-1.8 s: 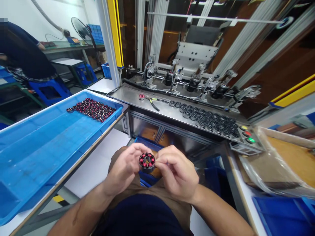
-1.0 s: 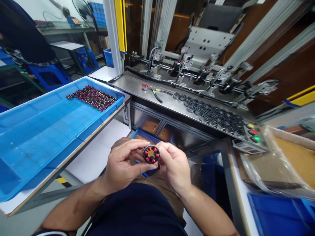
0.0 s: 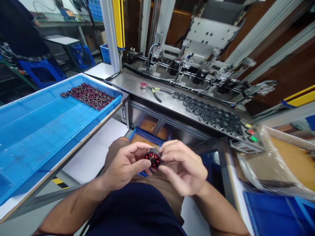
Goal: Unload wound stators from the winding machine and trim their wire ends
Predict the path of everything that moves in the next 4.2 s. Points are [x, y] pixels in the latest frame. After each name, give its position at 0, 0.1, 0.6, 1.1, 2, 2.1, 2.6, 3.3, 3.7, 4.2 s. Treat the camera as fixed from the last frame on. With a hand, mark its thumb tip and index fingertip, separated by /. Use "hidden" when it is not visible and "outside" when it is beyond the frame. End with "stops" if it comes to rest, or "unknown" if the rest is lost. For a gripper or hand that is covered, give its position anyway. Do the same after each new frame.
red-wire wound stator: [153, 159] [153, 158] [153, 157] [145, 154] [148, 147] [150, 157] [160, 150] [157, 147] [152, 145] [159, 156]
left hand: [150, 162]/[153, 151] [150, 163]/[153, 151] [151, 172]/[149, 152] [145, 156]/[157, 147] [137, 159]/[129, 147] [128, 143]/[135, 134] [158, 162]/[157, 142] [157, 159]/[156, 143] [152, 158]/[152, 141] [154, 169]/[154, 140]
right hand: [161, 166]/[162, 161] [159, 173]/[163, 154] [164, 159]/[161, 163] [158, 152]/[153, 158] [164, 141]/[161, 152] [163, 147]/[161, 156] [176, 148]/[173, 155] [173, 151]/[171, 162] [164, 155]/[153, 163] [156, 164]/[164, 148]

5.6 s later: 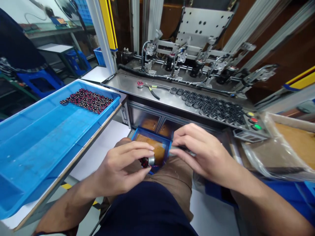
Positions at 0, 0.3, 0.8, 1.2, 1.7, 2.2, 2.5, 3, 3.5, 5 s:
red-wire wound stator: [148, 161] [140, 155] [115, 131] [110, 135] [128, 138] [142, 145] [142, 144] [137, 149] [137, 151] [139, 152]
green and black wire cutters: [153, 90] [153, 90] [153, 90] [156, 89] [160, 161] [159, 169] [159, 168] [156, 170] [156, 168] [165, 179]
left hand: [146, 168]/[155, 155] [138, 162]/[145, 150] [118, 137]/[113, 124] [109, 134]/[109, 128] [129, 146]/[129, 130] [144, 154]/[143, 136] [144, 154]/[142, 136] [137, 153]/[138, 144] [137, 158]/[138, 147] [135, 157]/[141, 149]
right hand: [169, 153]/[171, 153] [153, 159]/[149, 162] [148, 93]/[153, 83] [153, 88]/[156, 90] [156, 172]/[154, 151] [157, 180]/[153, 156] [161, 179]/[153, 157] [158, 180]/[150, 155] [158, 177]/[150, 153] [175, 202]/[163, 165]

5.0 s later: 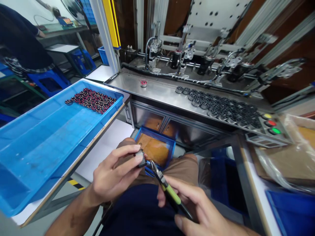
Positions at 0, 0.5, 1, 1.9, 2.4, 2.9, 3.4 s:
red-wire wound stator: [140, 158] [140, 159] [140, 159] [141, 158] [135, 155] [124, 153] [112, 157]
green and black wire cutters: [169, 190] [164, 186] [163, 185] [165, 184] [173, 171] [175, 170] [169, 158]
left hand: [136, 163]/[142, 157] [136, 165]/[136, 153] [136, 165]/[136, 153] [137, 165]/[137, 154] [134, 160]/[134, 156] [118, 159]/[123, 130] [108, 167]/[104, 136]
right hand: [179, 216]/[167, 176] [174, 211]/[164, 171] [171, 209]/[162, 170] [166, 208]/[152, 188] [174, 191]/[163, 163] [177, 189]/[165, 167] [172, 170]/[165, 148]

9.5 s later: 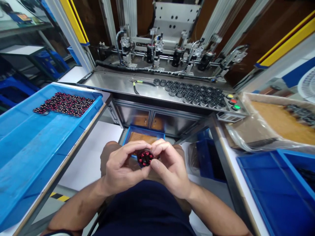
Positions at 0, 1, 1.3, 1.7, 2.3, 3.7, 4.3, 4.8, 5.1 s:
red-wire wound stator: [145, 159] [143, 155] [144, 158] [143, 159] [143, 160] [146, 157] [146, 159] [150, 153] [150, 165]
left hand: [149, 166]/[147, 145] [151, 164]/[147, 145] [150, 167]/[147, 148] [148, 167]/[148, 149] [150, 172]/[148, 148] [140, 167]/[150, 153] [132, 174]/[133, 150] [145, 177]/[143, 154] [133, 164]/[145, 149]
right hand: [153, 161]/[156, 158] [157, 158]/[157, 162] [156, 159]/[156, 162] [160, 160]/[157, 154] [158, 171]/[158, 160] [160, 157]/[156, 161] [159, 154]/[157, 161] [163, 154]/[160, 159] [159, 158]/[157, 164]

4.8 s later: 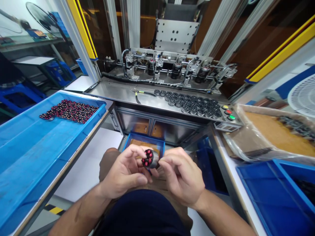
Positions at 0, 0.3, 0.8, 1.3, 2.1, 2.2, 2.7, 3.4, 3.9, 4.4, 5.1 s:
red-wire wound stator: [150, 159] [150, 170] [150, 163] [151, 171] [144, 162] [142, 151] [142, 161] [144, 153] [140, 150] [149, 161] [144, 158]
left hand: [146, 181]/[144, 160] [135, 168]/[146, 155] [145, 167]/[147, 155] [134, 161]/[149, 155] [140, 155]/[153, 165] [137, 161]/[142, 146] [138, 154]/[153, 166] [142, 162]/[141, 148] [138, 163]/[135, 150] [147, 175]/[147, 148] [145, 170]/[146, 149]
right hand: [162, 160]/[160, 165] [159, 163]/[157, 169] [157, 171]/[157, 156] [161, 164]/[158, 168] [154, 156]/[151, 161] [155, 151]/[153, 156] [151, 158]/[150, 162] [157, 148]/[155, 156] [154, 157]/[143, 166] [149, 165]/[152, 153] [152, 175]/[151, 167]

